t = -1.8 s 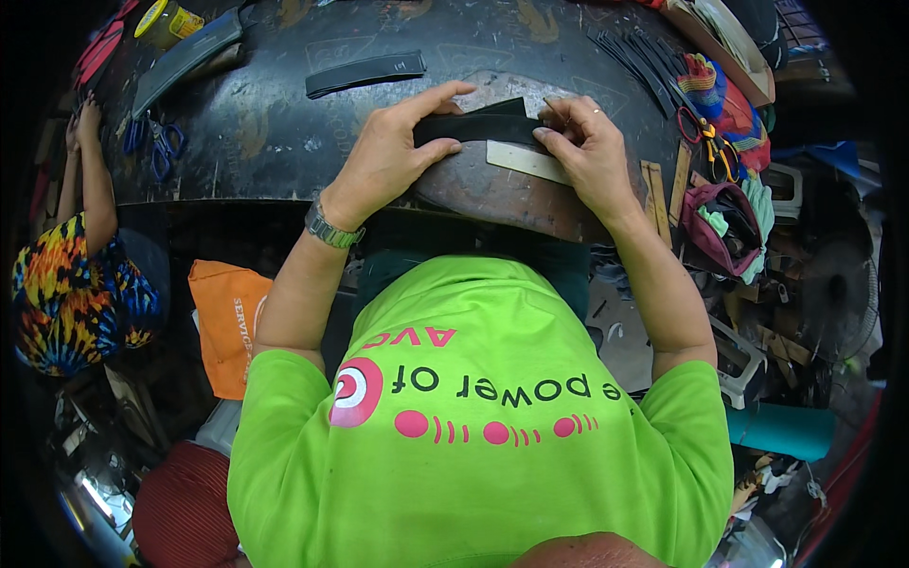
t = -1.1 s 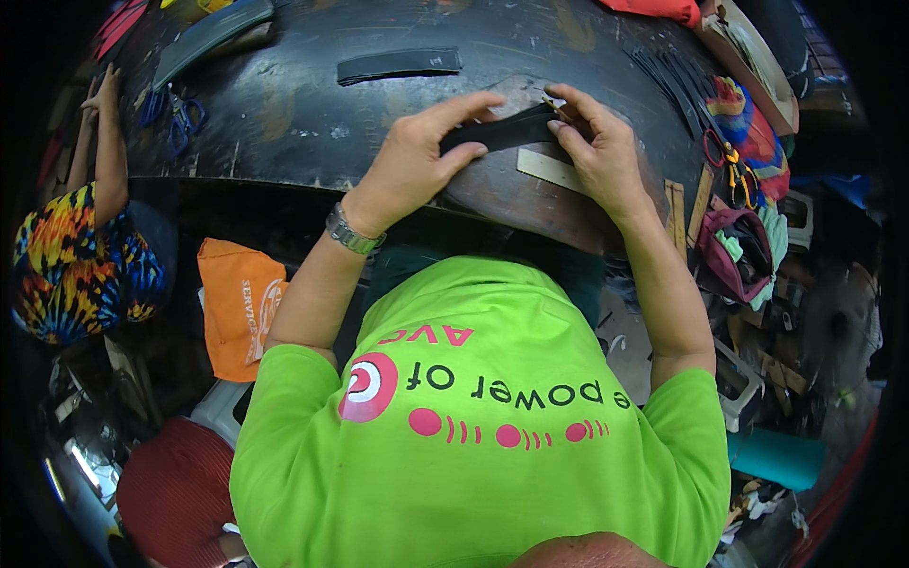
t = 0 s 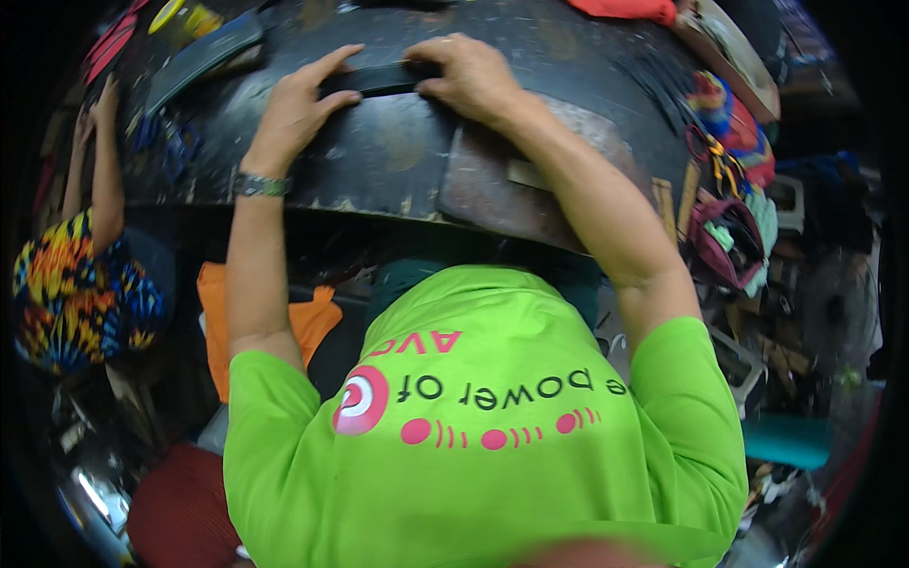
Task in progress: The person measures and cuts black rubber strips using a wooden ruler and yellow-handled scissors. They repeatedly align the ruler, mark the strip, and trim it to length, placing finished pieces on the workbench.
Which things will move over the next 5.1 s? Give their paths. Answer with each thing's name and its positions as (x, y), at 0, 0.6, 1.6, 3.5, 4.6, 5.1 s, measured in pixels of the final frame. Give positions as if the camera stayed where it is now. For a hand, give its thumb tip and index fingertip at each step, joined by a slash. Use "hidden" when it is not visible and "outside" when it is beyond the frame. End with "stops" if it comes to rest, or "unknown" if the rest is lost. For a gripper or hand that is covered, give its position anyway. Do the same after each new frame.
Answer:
small bunch of black rubber strips: (381, 78) (354, 80) (381, 83) (351, 98) stops
stack of black rubber strips: (653, 85) (644, 78) (624, 83) (441, 65) stops
cream and tan template strip: (533, 176) (533, 176) (533, 176) (543, 183) (551, 189) (554, 192)
left hand: (354, 96)/(358, 45) (494, 84)/(507, 49) (385, 95)/(401, 61) (522, 182)/(551, 155) (520, 187)/(541, 175) (521, 188)/(541, 177)
right hand: (420, 87)/(404, 58) (657, 103)/(666, 88) (637, 112)/(643, 92) (658, 255)/(670, 243) (713, 190)/(710, 175) (702, 202)/(704, 182)

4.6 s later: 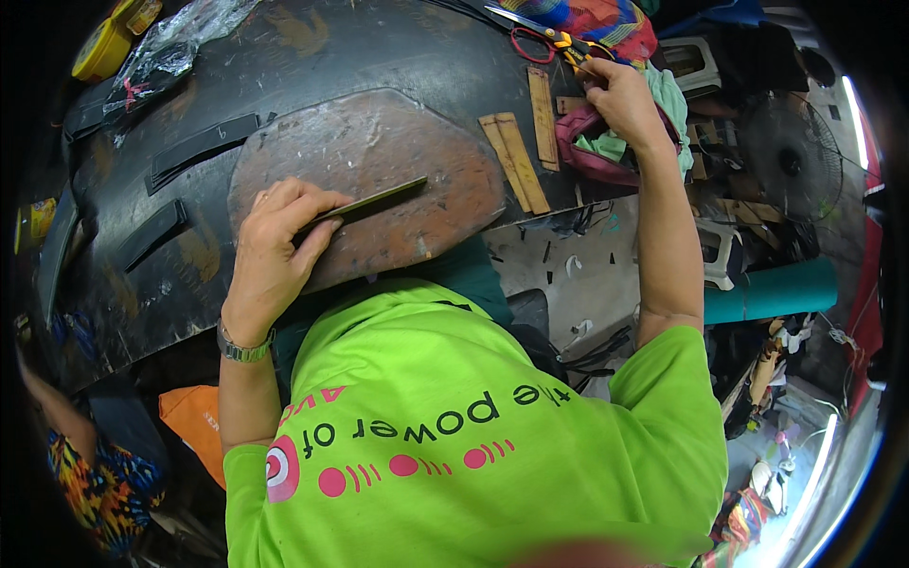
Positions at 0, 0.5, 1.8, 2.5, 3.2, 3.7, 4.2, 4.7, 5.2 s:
cream and tan template strip: (369, 200) (369, 206) (343, 44) stops
taped brown template strip: (572, 105) (572, 105) (407, 114) (327, 180) (333, 183) (333, 184) (336, 186) (337, 187) (344, 188)
tan template strip: (523, 163) (523, 163) (523, 163) (523, 163) (516, 153) (533, 130) (504, 139) stops
tan template strip: (543, 118) (543, 118) (543, 118) (543, 118) (543, 118) (543, 118) (542, 104) (521, 97) (497, 84)
thin marking stick: (589, 78) (575, 92) (438, 19) (551, 130) (538, 190) (540, 171) (551, 120) (537, 115) (510, 109)
left hand: (326, 225)/(339, 201) (326, 227)/(338, 204) (381, 159)/(394, 141) (321, 191)/(321, 189) (325, 199)/(323, 194) (324, 199)/(321, 196) (327, 200)/(324, 199) (331, 205)/(326, 201) (342, 204)/(336, 202)
right hand: (586, 89)/(576, 73) (577, 109)/(571, 85) (393, 55)/(398, 40) (560, 149)/(557, 122) (530, 194)/(548, 183) (546, 168)/(558, 168) (542, 126)/(563, 115) (539, 123)/(550, 118) (515, 111)/(519, 105)

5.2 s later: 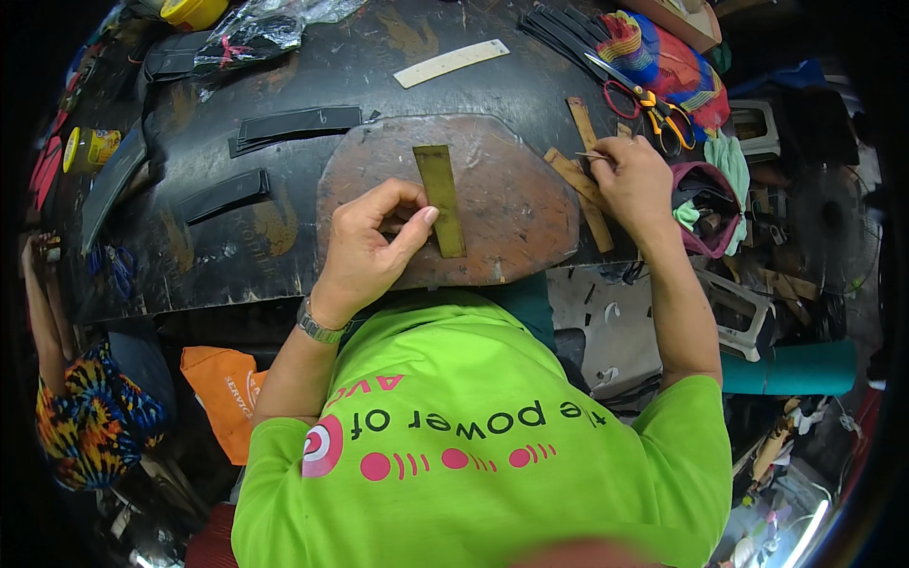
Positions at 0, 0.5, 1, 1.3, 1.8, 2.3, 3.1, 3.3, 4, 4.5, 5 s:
single black rubber strip: hidden hidden hidden hidden hidden hidden (313, 118) (315, 121) (418, 226) (384, 231) (386, 238)
taped brown template strip: (440, 200) (437, 203) (432, 205) (431, 203) (497, 113) (531, 110) stops
tan template strip with pale back: (625, 132) (613, 155) (604, 144) (604, 144) (596, 126) (610, 109) (432, 156) (426, 138) (519, 142) (429, 209) (387, 216)
thin marking stick: (591, 155) (619, 138) (647, 110) (633, 134) (616, 128) (636, 102) (468, 148) (466, 152) (459, 169) (454, 180) (409, 195)
left hand: (430, 213)/(424, 210) (428, 212)/(422, 209) (419, 214)/(413, 211) (417, 214)/(411, 211) (481, 112)/(474, 111) (483, 68)/(479, 55) (300, 127)/(301, 94) (301, 125)/(302, 102) (409, 245)/(415, 224) (371, 266)/(360, 238) (375, 266)/(364, 231)
right hand: (595, 158)/(599, 153) (609, 151)/(621, 145) (645, 121)/(647, 108) (619, 143)/(629, 133) (607, 144)/(620, 131) (627, 119)/(628, 96) (447, 163)/(439, 149) (427, 150)/(420, 131) (595, 111)/(539, 117) (452, 208)/(430, 173) (421, 206)/(411, 189)

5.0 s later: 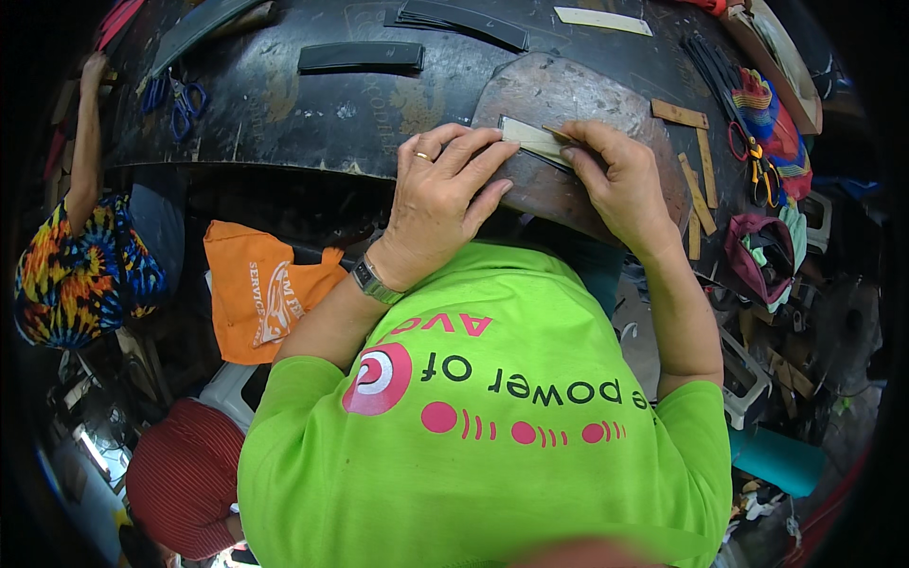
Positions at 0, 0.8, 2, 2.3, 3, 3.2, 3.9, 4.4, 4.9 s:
tan template strip with pale back: (541, 142) (556, 154) (573, 148) (587, 158) (579, 168) (578, 168) (578, 170) (568, 163) (568, 162)
thin marking stick: (561, 135) (622, 167) (642, 162) (649, 196) (653, 176) (653, 177) (655, 182) (619, 210) (633, 181)
left hand: (502, 186)/(512, 147) (494, 182)/(509, 146) (486, 182)/(512, 155) (491, 185)/(513, 155) (483, 183)/(509, 159) (483, 183)/(509, 159) unknown
right hand: (568, 149)/(564, 130) (613, 197)/(623, 169) (625, 188)/(631, 171) (635, 208)/(647, 178) (631, 201)/(643, 170) (630, 203)/(643, 172) (629, 206)/(641, 181) (613, 214)/(623, 198) (621, 197)/(629, 174)

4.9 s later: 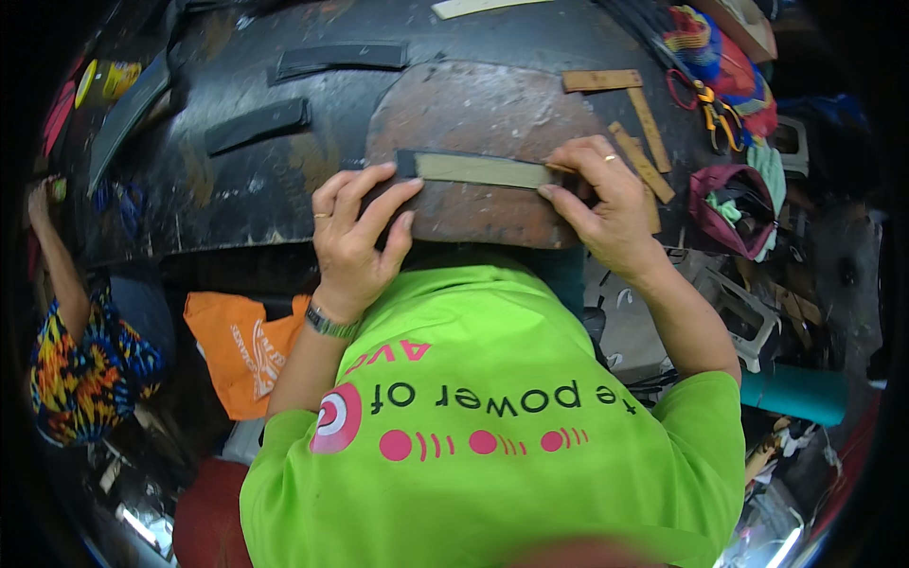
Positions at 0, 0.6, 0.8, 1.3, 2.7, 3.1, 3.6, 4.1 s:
cream and tan template strip: (486, 4) (486, 4) (486, 4) (486, 4) (493, 1) (474, 47) (455, 101) (456, 103)
taped brown template strip: (602, 80) (595, 81) (604, 82) (492, 126) (556, 128) stops
tan template strip with pale back: (483, 170) (640, 66) (658, 83) (591, 78) (595, 55) (624, 46) (537, 68) (495, 69)
thin marking stick: (561, 169) (699, 121) (706, 136) (690, 124) (688, 98) (697, 90) (645, 67) (604, 57)
left hand: (403, 212)/(412, 185) (553, 80)/(536, 55) (578, 83)/(556, 66) (424, 113)/(427, 66) (457, 15)/outside (423, 40)/(429, 30) (389, 135)/(383, 90) (394, 132)/(382, 65)
right hand: (553, 190)/(554, 164) (672, 127)/(678, 118) (684, 142)/(690, 131) (653, 130)/(662, 124) (654, 99)/(660, 92) (676, 98)/(675, 92) (610, 96)/(617, 84) (569, 87)/(580, 71)

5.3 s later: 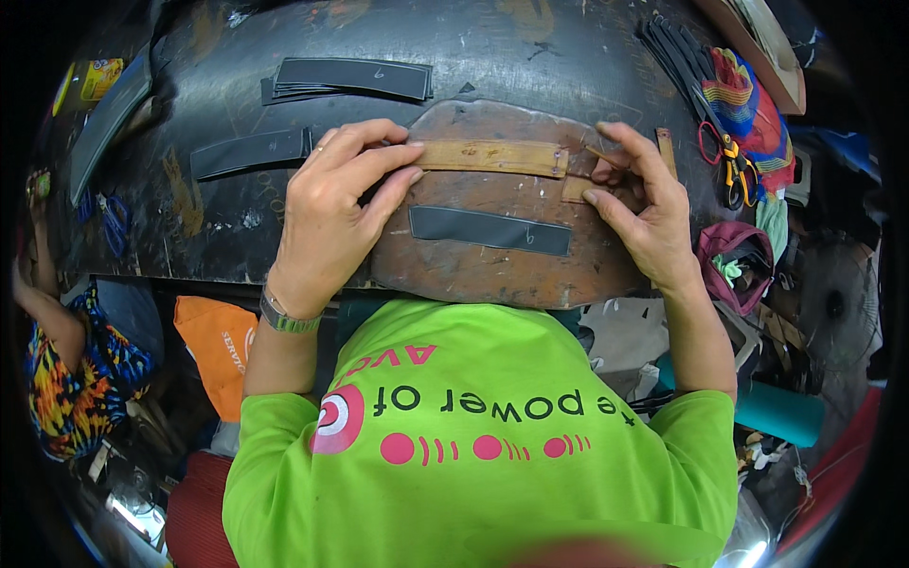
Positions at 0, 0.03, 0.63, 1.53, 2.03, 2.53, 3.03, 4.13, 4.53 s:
single black rubber strip: (490, 230) (490, 230) (490, 230) (490, 230) (490, 230) (480, 228) (491, 225) (496, 249) (497, 239)
tan template strip with pale back: (490, 156) (491, 156) (481, 154) (482, 148) (498, 128) (510, 207) (492, 217) (520, 280) (523, 283)
thin marking stick: (602, 155) (601, 156) (572, 151) (568, 138) (584, 141) (580, 235) (562, 236) (575, 271) (577, 278)
left hand: (410, 174)/(411, 148) (409, 172)/(411, 147) (404, 173)/(411, 136) (407, 165)/(420, 128) (401, 216)/(406, 180) (409, 251)/(404, 236) (415, 231)/(407, 208) (403, 255)/(407, 252) (413, 262)/(415, 241)
right hand: (589, 192)/(598, 127) (590, 192)/(596, 133) (563, 166)/(567, 135) (560, 162)/(565, 133) (565, 149)/(575, 129) (584, 235)/(591, 227) (566, 241)/(562, 220) (590, 258)/(586, 253) (586, 262)/(587, 260)

